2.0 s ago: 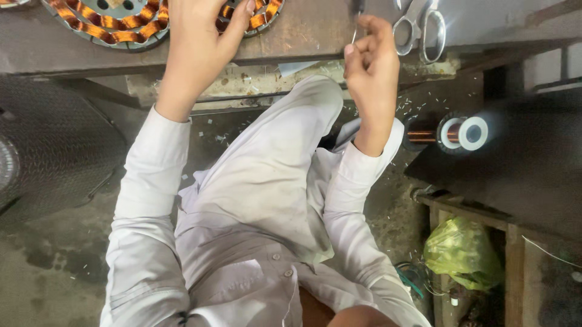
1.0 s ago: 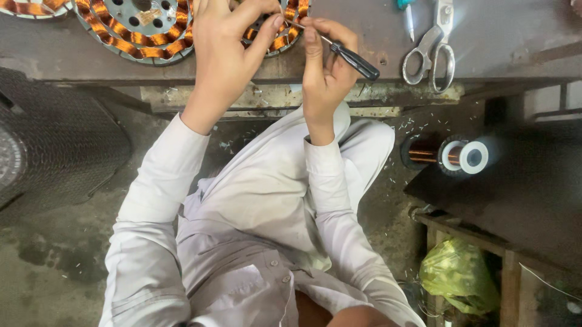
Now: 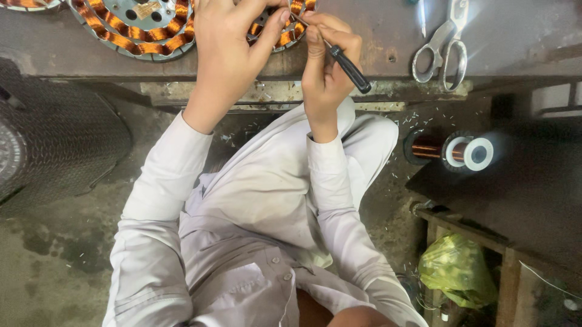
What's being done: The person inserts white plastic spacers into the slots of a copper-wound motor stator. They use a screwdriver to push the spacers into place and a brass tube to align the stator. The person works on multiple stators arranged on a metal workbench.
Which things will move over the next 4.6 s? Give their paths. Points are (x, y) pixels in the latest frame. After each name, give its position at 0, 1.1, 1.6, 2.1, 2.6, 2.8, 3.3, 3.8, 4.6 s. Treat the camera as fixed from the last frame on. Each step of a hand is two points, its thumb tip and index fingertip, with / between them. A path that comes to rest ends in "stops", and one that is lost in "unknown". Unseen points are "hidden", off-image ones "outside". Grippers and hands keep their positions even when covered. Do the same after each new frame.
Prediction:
black-handled screwdriver: (334, 51) (328, 55) (337, 50) (325, 51) (394, 43) (415, 59) (400, 34) (397, 9) (389, 8)
copper-wound stator with brass shaft: (271, 15) (281, 17) (280, 23) (278, 21) outside outside outside stops
left hand: (281, 17)/(278, 7) (292, 18)/(294, 7) (293, 18)/(288, 11) (290, 18)/(287, 10) unknown
right hand: (312, 32)/(321, 33) (310, 29)/(317, 34) (321, 33)/(326, 37) (310, 25)/(317, 28) (378, 35)/(383, 34) (415, 49)/(414, 48) (408, 52)/(445, 29) (411, 40)/(421, 25) (394, 29)/(397, 24)

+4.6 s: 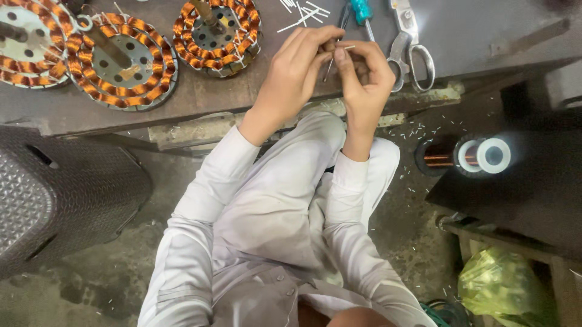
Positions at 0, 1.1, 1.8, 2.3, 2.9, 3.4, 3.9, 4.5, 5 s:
copper-wound stator with brass shaft: (217, 33) (217, 33) (217, 33) (223, 54) (212, 48) (201, 41) stops
thin white plastic sleeve: (344, 49) (268, 67) (277, 60) (271, 63) (241, 56) (239, 55) (217, 81) (185, 67) (184, 66)
left hand: (324, 55)/(333, 32) (220, 95)/(215, 82) (241, 81)/(231, 68) (226, 83)/(220, 77) (216, 84)/(203, 65) (208, 80)/(192, 61) (214, 93)/(202, 75) (188, 73)/(174, 63) (187, 72)/(173, 63)
right hand: (339, 50)/(342, 45) (269, 69)/(270, 64) (275, 63)/(275, 58) (267, 64)/(271, 59) (239, 59)/(240, 50) (242, 59)/(234, 50) (216, 91)/(220, 81) (227, 66)/(216, 55) (207, 92)/(211, 85)

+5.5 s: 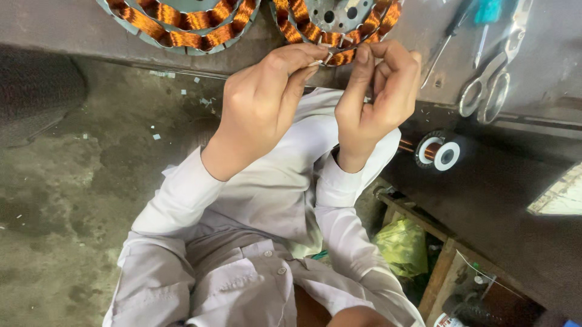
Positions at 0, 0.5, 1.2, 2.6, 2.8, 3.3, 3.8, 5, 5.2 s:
thin white plastic sleeve: (315, 63) (306, 85) (324, 156) (332, 81) (332, 82) (340, 93) (336, 94) (341, 97) (334, 95)
left hand: (311, 67)/(307, 56) (301, 85)/(305, 79) (344, 169)/(348, 169) (342, 110)/(350, 103) (341, 113)/(349, 105) (350, 121)/(355, 109) (353, 118)/(348, 110) (343, 111)/(345, 107) (342, 112)/(343, 107)
right hand: (365, 47)/(373, 50) (350, 136)/(358, 136) (335, 137)/(344, 126) (354, 123)/(389, 115) (352, 126)/(385, 119) (356, 122)/(389, 119) (351, 122)/(390, 118) (353, 117)/(374, 109) (338, 115)/(353, 102)

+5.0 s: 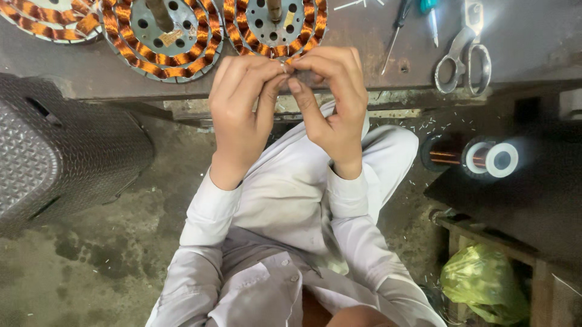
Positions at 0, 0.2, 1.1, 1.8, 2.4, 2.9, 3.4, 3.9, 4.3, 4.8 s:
copper-wound stator with brass shaft: (276, 20) (276, 20) (276, 20) (276, 20) (276, 20) (276, 20) (278, 5) stops
thin white plastic sleeve: (284, 67) (276, 66) (286, 86) (265, 49) (266, 31) (269, 37) (275, 31) (277, 36) (278, 38) (285, 35)
left hand: (283, 75)/(279, 68) (280, 74)/(276, 68) (278, 88)/(276, 70) (270, 83)/(257, 67) (282, 87)/(274, 64) (285, 87)/(277, 66) (284, 84)/(277, 63) (287, 88)/(283, 66) (292, 93)/(289, 70) (295, 93)/(292, 70)
right hand: (294, 79)/(301, 62) (286, 83)/(288, 65) (296, 110)/(298, 100) (283, 75)/(286, 56) (267, 36)/(271, 25) (268, 42)/(272, 30) (274, 27)/(276, 22) (270, 37)/(274, 24) (275, 41)/(281, 27) (281, 38)/(284, 25)

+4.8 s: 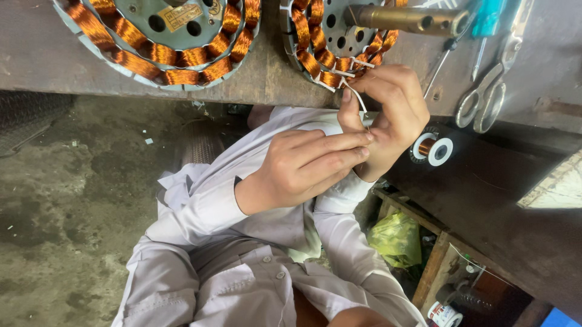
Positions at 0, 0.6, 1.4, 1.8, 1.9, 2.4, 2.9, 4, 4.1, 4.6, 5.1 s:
copper-wound stator with brass shaft: (346, 33) (336, 35) (342, 43) (336, 42) (335, 43) (329, 47) (326, 47) (329, 49) (330, 49) (344, 42) (337, 24)
thin white plastic sleeve: (356, 95) (349, 98) (342, 90) (347, 97) (348, 99) (355, 110) (350, 113) (355, 115) (353, 116) (359, 111) (359, 87)
left hand: (351, 163)/(363, 150) (345, 159)/(355, 148) (321, 121)/(318, 102) (324, 94)/(309, 64) (322, 92)/(308, 65) (314, 103)/(303, 80) (312, 107)/(304, 87) (316, 109)/(310, 91) (317, 110)/(310, 91) (328, 116)/(282, 49) (331, 103)/(286, 1)
right hand: (344, 88)/(358, 81) (333, 85)/(347, 81) (349, 96)/(356, 85) (351, 98)/(352, 86) (351, 97)/(350, 88) (348, 108)/(350, 100) (348, 121)/(350, 107) (349, 115)/(352, 109) (346, 116)/(351, 108) (350, 106)/(364, 102) (347, 87)/(357, 87)

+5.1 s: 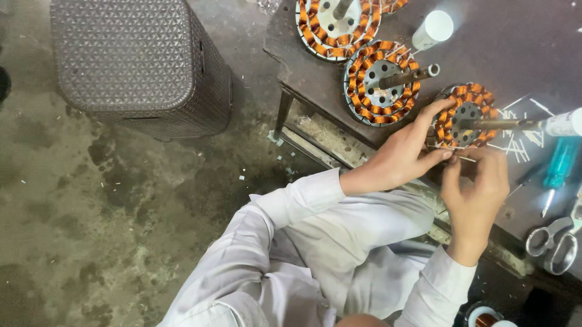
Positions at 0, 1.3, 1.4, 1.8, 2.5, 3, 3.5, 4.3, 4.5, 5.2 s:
copper-wound stator with brass shaft: (462, 122) (462, 121) (464, 120) (461, 120) (463, 120) (466, 122) (467, 124) (466, 124) (468, 127) (442, 153)
left hand: (447, 155)/(448, 96) (446, 156)/(451, 101) (446, 156)/(451, 100) (445, 155)/(451, 102) (446, 156)/(452, 103) (446, 155)/(454, 104) (449, 158)/(454, 107) (448, 161)/(456, 112) (449, 163)/(457, 114) (432, 172)/(427, 131)
right hand: (455, 158)/(462, 160) (455, 161)/(463, 159) (454, 161)/(461, 158) (456, 160)/(463, 157) (457, 161)/(465, 158) (455, 162)/(461, 159) (458, 163)/(467, 158) (459, 166)/(465, 162) (459, 167)/(464, 162) (472, 221)/(483, 218)

